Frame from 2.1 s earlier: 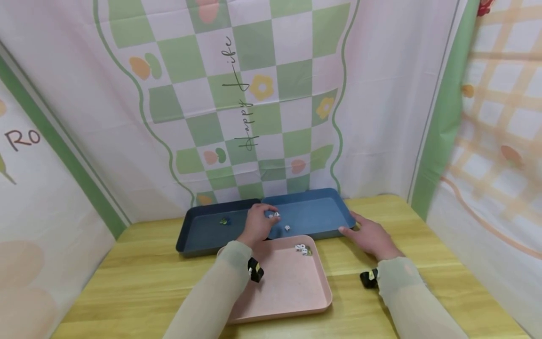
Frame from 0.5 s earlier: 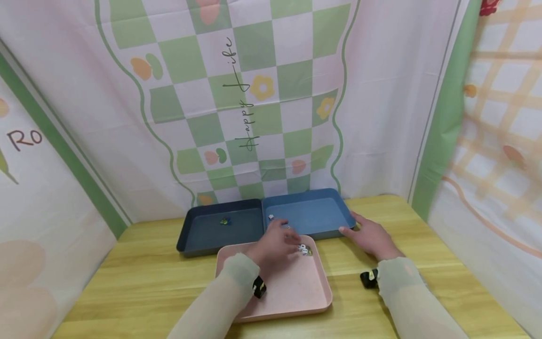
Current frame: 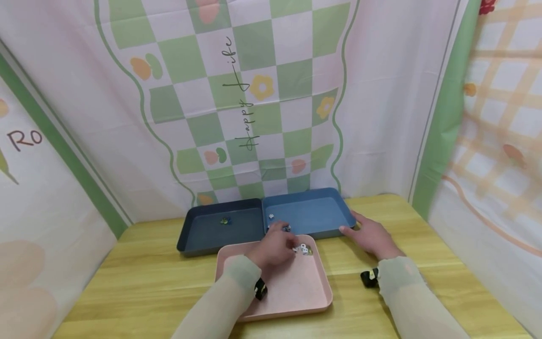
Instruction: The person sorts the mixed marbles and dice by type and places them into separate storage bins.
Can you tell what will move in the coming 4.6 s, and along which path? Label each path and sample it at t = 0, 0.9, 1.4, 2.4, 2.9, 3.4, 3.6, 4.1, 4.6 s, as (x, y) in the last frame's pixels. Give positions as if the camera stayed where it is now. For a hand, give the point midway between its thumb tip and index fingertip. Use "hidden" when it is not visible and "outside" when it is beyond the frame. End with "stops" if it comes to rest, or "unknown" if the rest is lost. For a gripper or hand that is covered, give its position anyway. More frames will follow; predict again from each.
white die: (297, 249) (293, 252) (292, 252) (295, 250) (279, 215) (271, 209) (273, 208) (276, 219) (276, 219)
left hand: (306, 249) (306, 253) (306, 254) (308, 250) (292, 214) (285, 207) stops

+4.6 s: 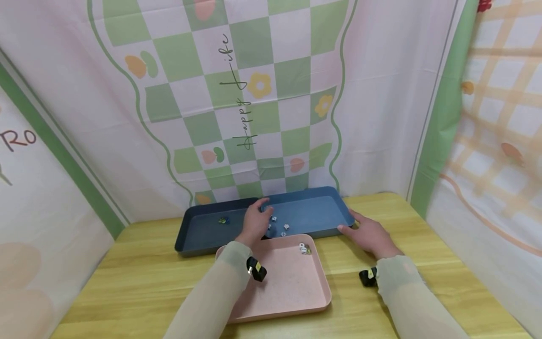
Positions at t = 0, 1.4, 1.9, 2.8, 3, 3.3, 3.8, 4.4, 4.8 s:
white die: (303, 250) (301, 252) (300, 253) (299, 256) (299, 257) (299, 256) (299, 255) (302, 244) (292, 223)
left hand: (282, 202) (311, 252) (312, 254) (310, 256) (309, 256) (312, 260) (312, 259) (316, 245) (307, 224)

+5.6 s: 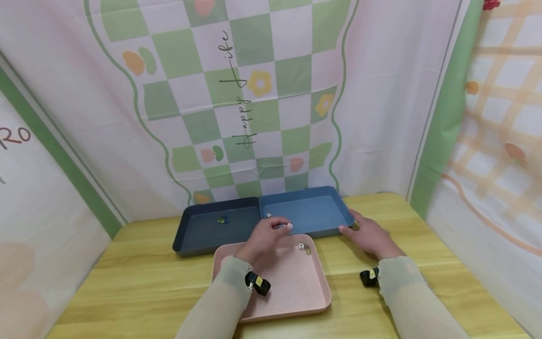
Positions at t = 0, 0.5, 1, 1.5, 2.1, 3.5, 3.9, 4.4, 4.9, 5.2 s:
white die: (290, 226) (289, 226) (277, 212) (271, 215) hidden hidden hidden hidden hidden hidden
white die: (302, 246) (302, 246) (302, 246) (302, 246) (302, 246) (302, 246) (301, 247) (296, 248) (293, 249) (282, 222)
left hand: (303, 226) (303, 226) (291, 213) (285, 214) (285, 212) (313, 242) (314, 248) (306, 252) (304, 251) (295, 226)

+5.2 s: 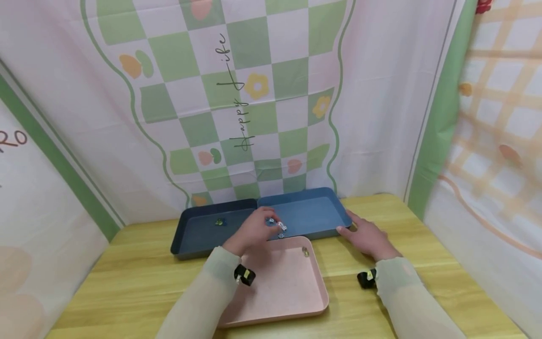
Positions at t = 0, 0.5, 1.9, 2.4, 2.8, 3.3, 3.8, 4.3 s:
white die: (280, 224) (263, 204) (266, 213) stops
left hand: (293, 227) (277, 205) (273, 199) (275, 200) (299, 222) (317, 253) (316, 251) (310, 255)

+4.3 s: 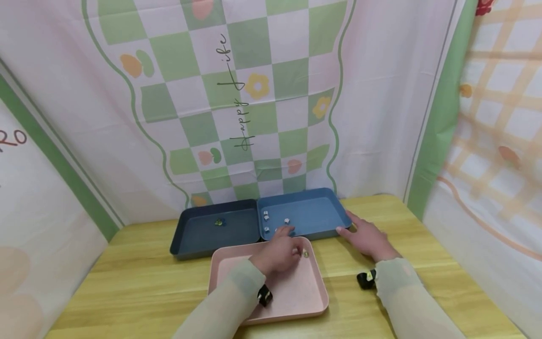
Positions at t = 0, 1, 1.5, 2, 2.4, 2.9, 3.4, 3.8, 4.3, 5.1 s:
green glass marble: (303, 250) (304, 251) (279, 214) (246, 211) (228, 213) (223, 217) (220, 220) (217, 221) stops
left hand: (310, 255) (313, 255) (293, 215) (259, 210) (242, 214) (236, 216) (237, 214) (241, 216) (284, 233) (315, 253)

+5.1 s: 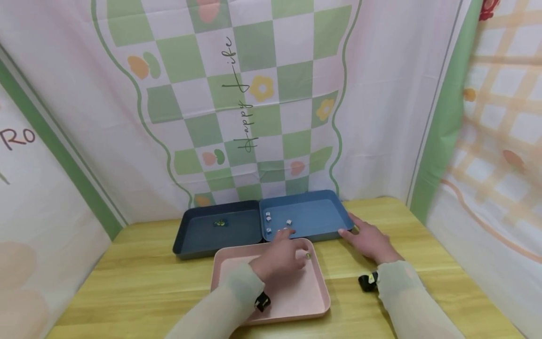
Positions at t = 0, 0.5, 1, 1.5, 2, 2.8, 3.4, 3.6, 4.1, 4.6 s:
yellow-green glass marble: (308, 256) (308, 256) (309, 257) (309, 258) (308, 243) (267, 207) (236, 200) (233, 201) (228, 206) hidden
left hand: (317, 255) (320, 257) (322, 261) (324, 262) (322, 246) (280, 207) (250, 200) (245, 200) (241, 202) unknown

